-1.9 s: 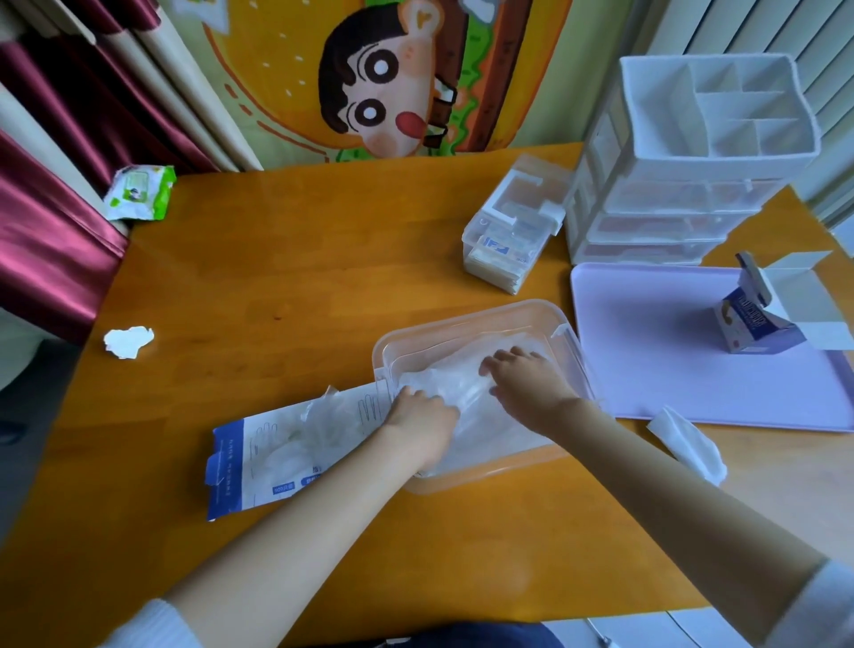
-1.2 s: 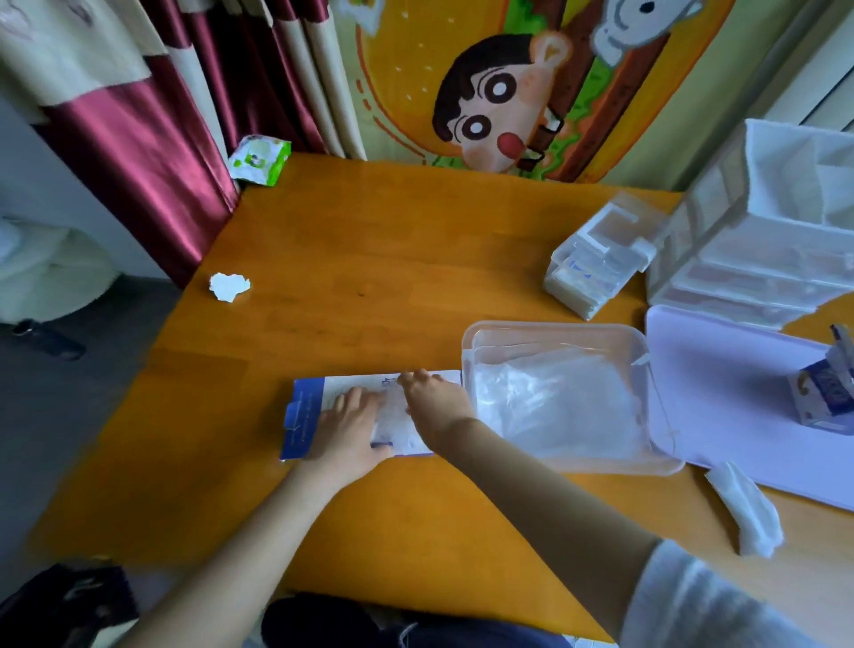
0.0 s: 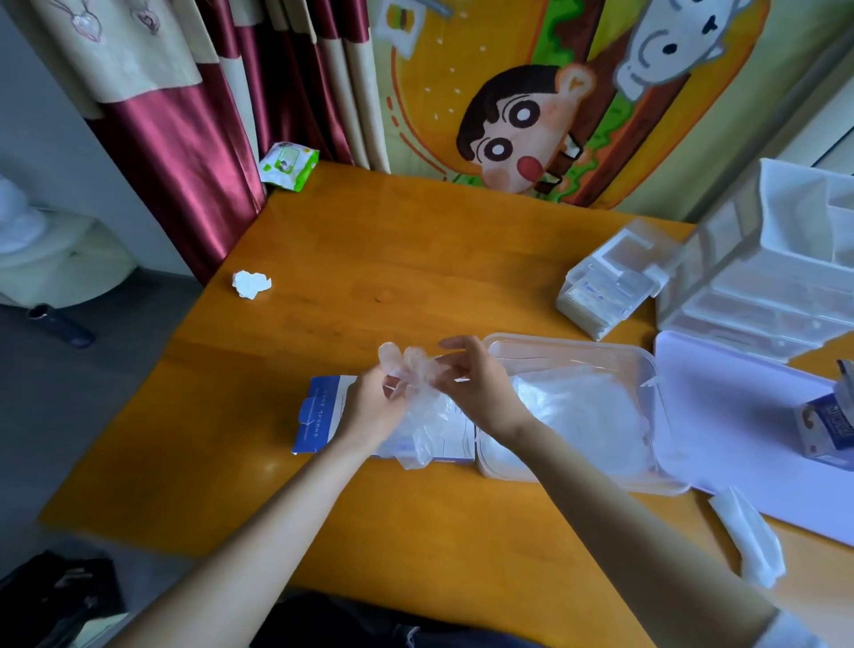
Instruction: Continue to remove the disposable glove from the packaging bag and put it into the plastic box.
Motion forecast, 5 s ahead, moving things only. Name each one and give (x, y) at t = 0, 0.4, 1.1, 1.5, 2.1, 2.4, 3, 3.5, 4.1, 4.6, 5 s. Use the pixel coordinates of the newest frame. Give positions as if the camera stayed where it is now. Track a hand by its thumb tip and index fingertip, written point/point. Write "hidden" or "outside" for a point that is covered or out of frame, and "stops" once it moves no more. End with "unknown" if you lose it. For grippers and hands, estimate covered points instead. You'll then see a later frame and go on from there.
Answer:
blue and white glove package: (384, 425) (384, 425) (384, 417) (385, 421) (383, 420) (404, 420) stops
clear disposable glove: (416, 401) (409, 391) (447, 393) (459, 371) (477, 366) (512, 380) (542, 395) (573, 444) (693, 314) (570, 411) (579, 414)
left hand: (414, 375)/(411, 373) (380, 358)/(381, 358) (443, 436)/(440, 403) (408, 413)/(409, 400) (408, 449)/(412, 416) (494, 393)/(498, 330) (484, 367)/(492, 385) (546, 366)/(532, 369) (552, 355)/(557, 354) (502, 416)/(510, 410) (513, 417)/(534, 392)
right hand: (426, 375)/(439, 349) (453, 369)/(457, 360) (485, 364)/(487, 389) (532, 335)/(528, 348) (542, 342)/(539, 357) (517, 347)/(520, 364) (558, 337)/(533, 364) (541, 402)/(557, 393) (704, 357)/(670, 352) (586, 433)/(547, 426) (559, 417)/(550, 396)

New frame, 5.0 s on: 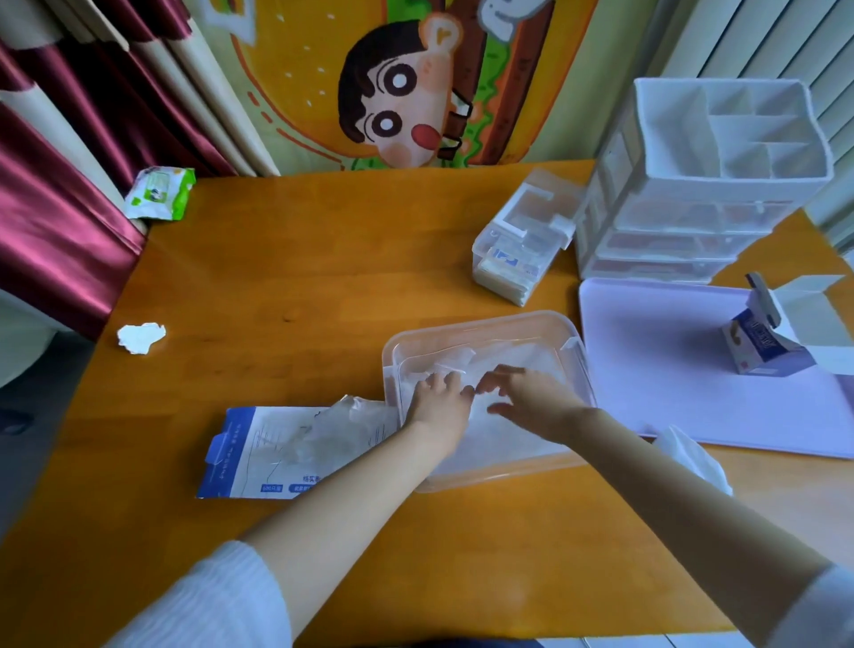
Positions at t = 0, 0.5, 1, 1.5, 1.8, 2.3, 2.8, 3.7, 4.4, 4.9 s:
clear disposable glove: (483, 408) (481, 403) (444, 438) (444, 438) (444, 438) hidden hidden hidden hidden hidden
clear disposable glove: (340, 433) (340, 433) (340, 433) (327, 446) (329, 439) (399, 393) (386, 391) (426, 418) (498, 268) (475, 379)
left hand: (441, 413)/(461, 380) (423, 436)/(455, 386) (415, 386)/(431, 358) (333, 467)/(312, 410) (338, 471)/(307, 410) (312, 428)/(310, 380) (381, 347)/(387, 351) (417, 360)/(416, 340) (422, 256)/(414, 252) (415, 390)/(434, 395)
right hand: (485, 403)/(474, 382) (515, 443)/(486, 374) (452, 380)/(447, 365) (338, 412)/(350, 387) (361, 386)/(363, 390) (432, 318)/(427, 324) (416, 311)/(439, 274) (416, 383)/(424, 336) (573, 243)/(552, 244) (512, 399)/(483, 406)

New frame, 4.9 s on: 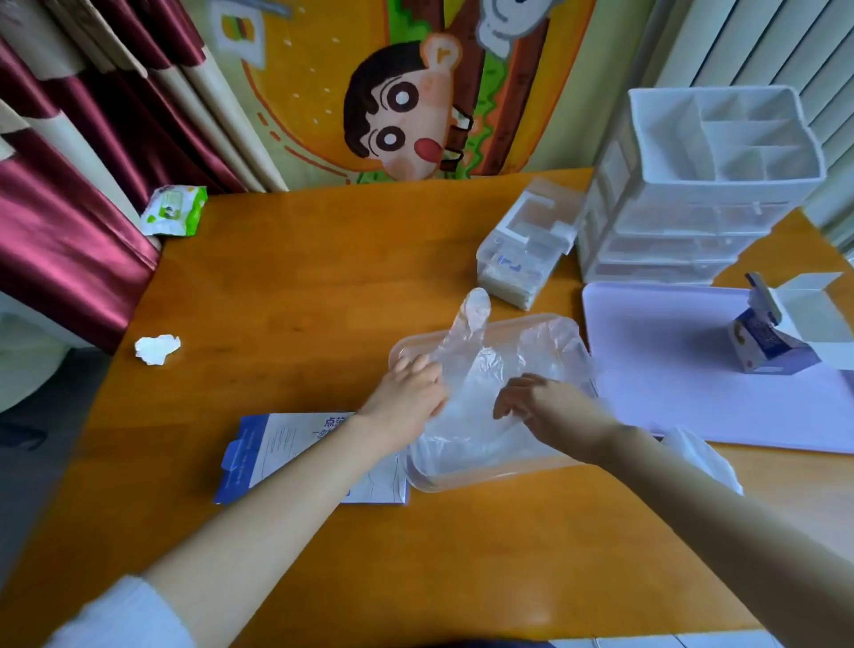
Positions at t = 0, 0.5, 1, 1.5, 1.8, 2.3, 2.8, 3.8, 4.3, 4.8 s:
clear disposable glove: (483, 381) (489, 405) (479, 405) (464, 408) (464, 408) (464, 408) (464, 408) hidden hidden hidden
clear disposable glove: hidden hidden hidden hidden hidden hidden (283, 461) (269, 366) (293, 403) (342, 386)
left hand: (425, 392)/(443, 398) (451, 401)/(468, 374) (425, 438)/(451, 387) (430, 383)/(439, 365) (307, 408)/(322, 385) (304, 489)/(305, 422) (306, 488)/(307, 420) (304, 470)/(303, 405) (361, 373)/(358, 351) (358, 355)/(364, 357)
right hand: (519, 400)/(491, 408) (494, 395)/(486, 375) (507, 422)/(481, 379) (472, 385)/(464, 369) (360, 418)/(339, 406) (341, 468)/(318, 448) (337, 427)/(326, 425) (357, 297)/(368, 297) (338, 348)/(361, 356) (376, 377)/(401, 389)

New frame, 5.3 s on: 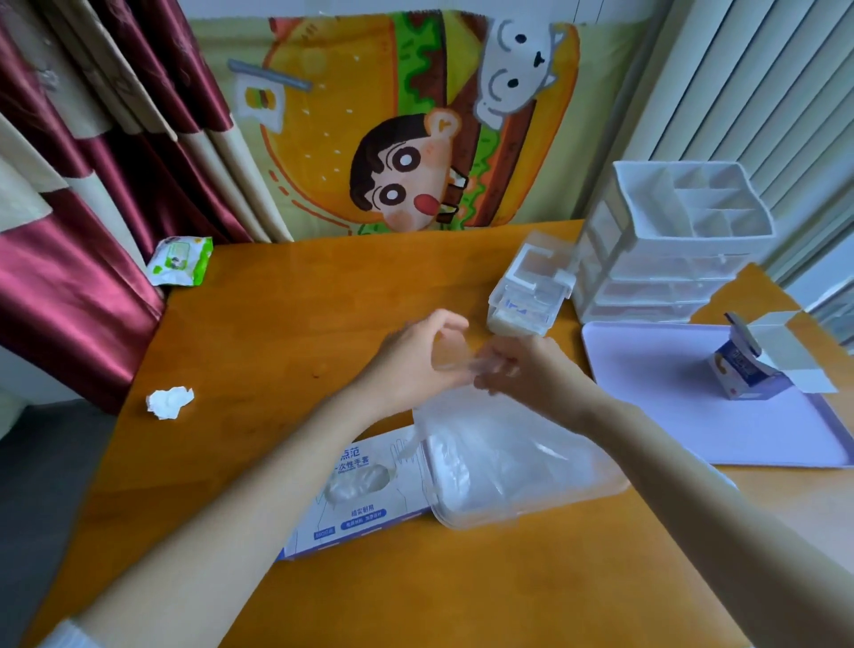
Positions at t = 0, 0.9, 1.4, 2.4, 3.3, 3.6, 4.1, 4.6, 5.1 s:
clear disposable glove: (487, 428) (502, 420) (514, 432) (496, 450) (496, 450) (496, 450) (496, 450) hidden hidden
clear disposable glove: hidden hidden hidden hidden hidden (350, 496) (360, 486) (377, 441) (375, 451)
left hand: (480, 370)/(471, 325) (463, 450)/(472, 457) (460, 428)/(488, 416) (474, 407)/(485, 385) (355, 535)/(343, 469) (352, 533)/(344, 465) (355, 530)/(344, 465) (347, 493)/(332, 440) (381, 407)/(390, 404)
right hand: (476, 383)/(478, 375) (535, 434)/(513, 444) (517, 413)/(506, 411) (495, 427)/(485, 396) (375, 486)/(363, 481) (385, 476)/(366, 475) (379, 458)/(374, 455) (402, 371)/(406, 370) (417, 414)/(449, 366)

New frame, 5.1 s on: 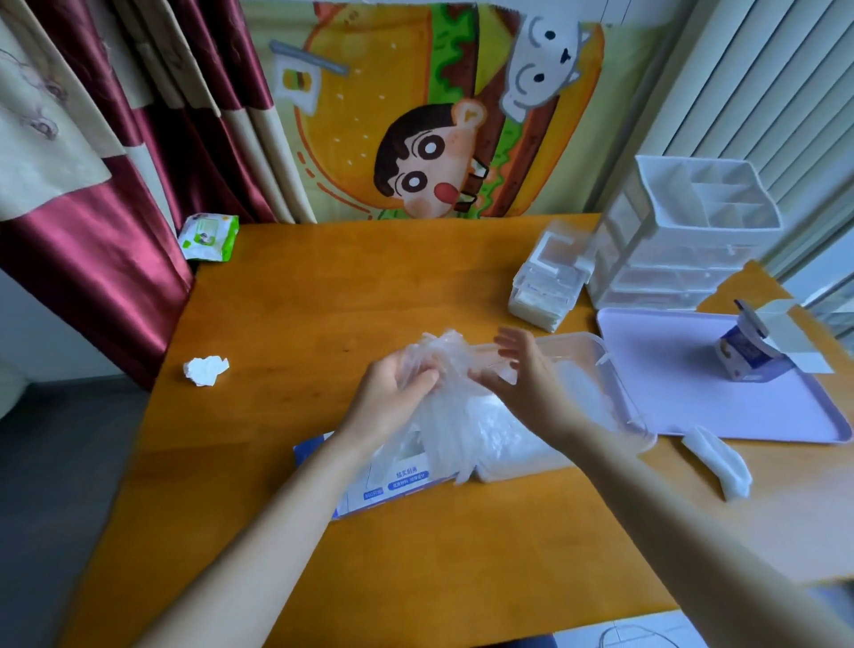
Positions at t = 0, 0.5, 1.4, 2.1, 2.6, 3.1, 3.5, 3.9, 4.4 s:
clear disposable glove: (438, 401) (461, 394) (580, 405) (551, 374) (537, 405) (528, 415) (535, 412) (546, 407) (546, 407)
left hand: (436, 365)/(445, 362) (456, 362)/(456, 350) (550, 370)/(540, 357) (486, 412)/(508, 406) (492, 404)/(503, 388) (484, 446)/(497, 398) (496, 413)/(498, 397) (402, 425)/(399, 403) (399, 490)/(376, 439)
right hand: (467, 374)/(492, 334) (473, 394)/(479, 401) (586, 366)/(567, 355) (566, 404)/(535, 398) (541, 401)/(523, 394) (553, 444)/(524, 386) (542, 403)/(526, 381) (444, 445)/(418, 425) (400, 458)/(402, 449)

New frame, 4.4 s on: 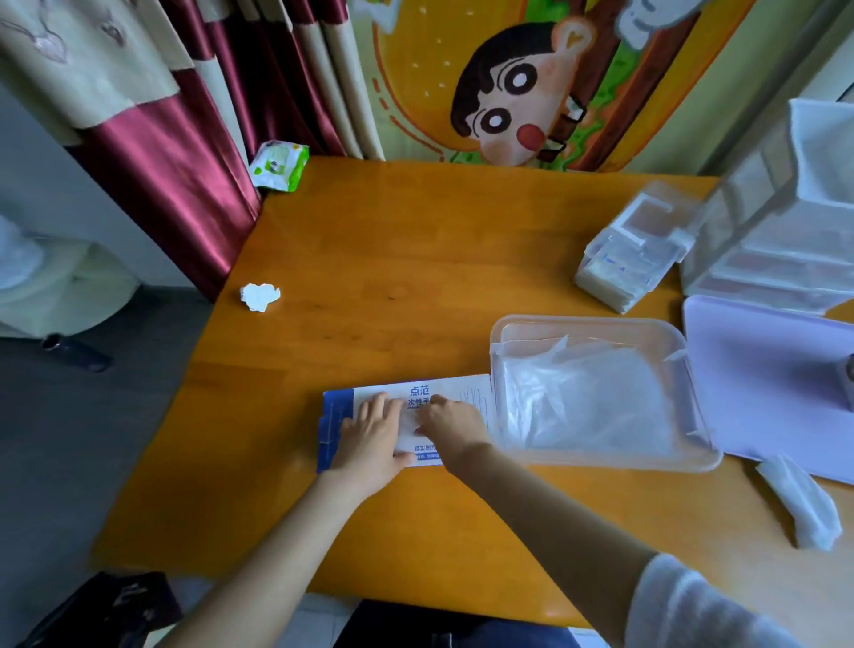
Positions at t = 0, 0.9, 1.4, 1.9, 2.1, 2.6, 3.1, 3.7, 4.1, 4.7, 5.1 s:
clear disposable glove: hidden hidden (427, 420) (477, 366) (499, 378) (493, 398) (517, 391) (517, 375) (540, 384) (570, 392) (556, 357)
left hand: (416, 447)/(403, 392) (419, 455)/(408, 386) (416, 464)/(406, 395) (408, 427)/(408, 382) (440, 345)/(434, 299) (485, 326)/(490, 332) (448, 307)/(465, 318) (501, 319)/(497, 338) (514, 314)/(504, 339) (555, 325)/(530, 337) (574, 298)/(571, 304)
right hand: (422, 416)/(427, 408) (417, 424)/(427, 398) (443, 379)/(454, 392) (515, 283)/(519, 295) (520, 299)/(516, 307) (522, 327)/(528, 301) (564, 348)/(548, 357) (535, 357)/(552, 312) (588, 326)/(587, 312) (611, 307)/(598, 295) (594, 362)/(593, 303)

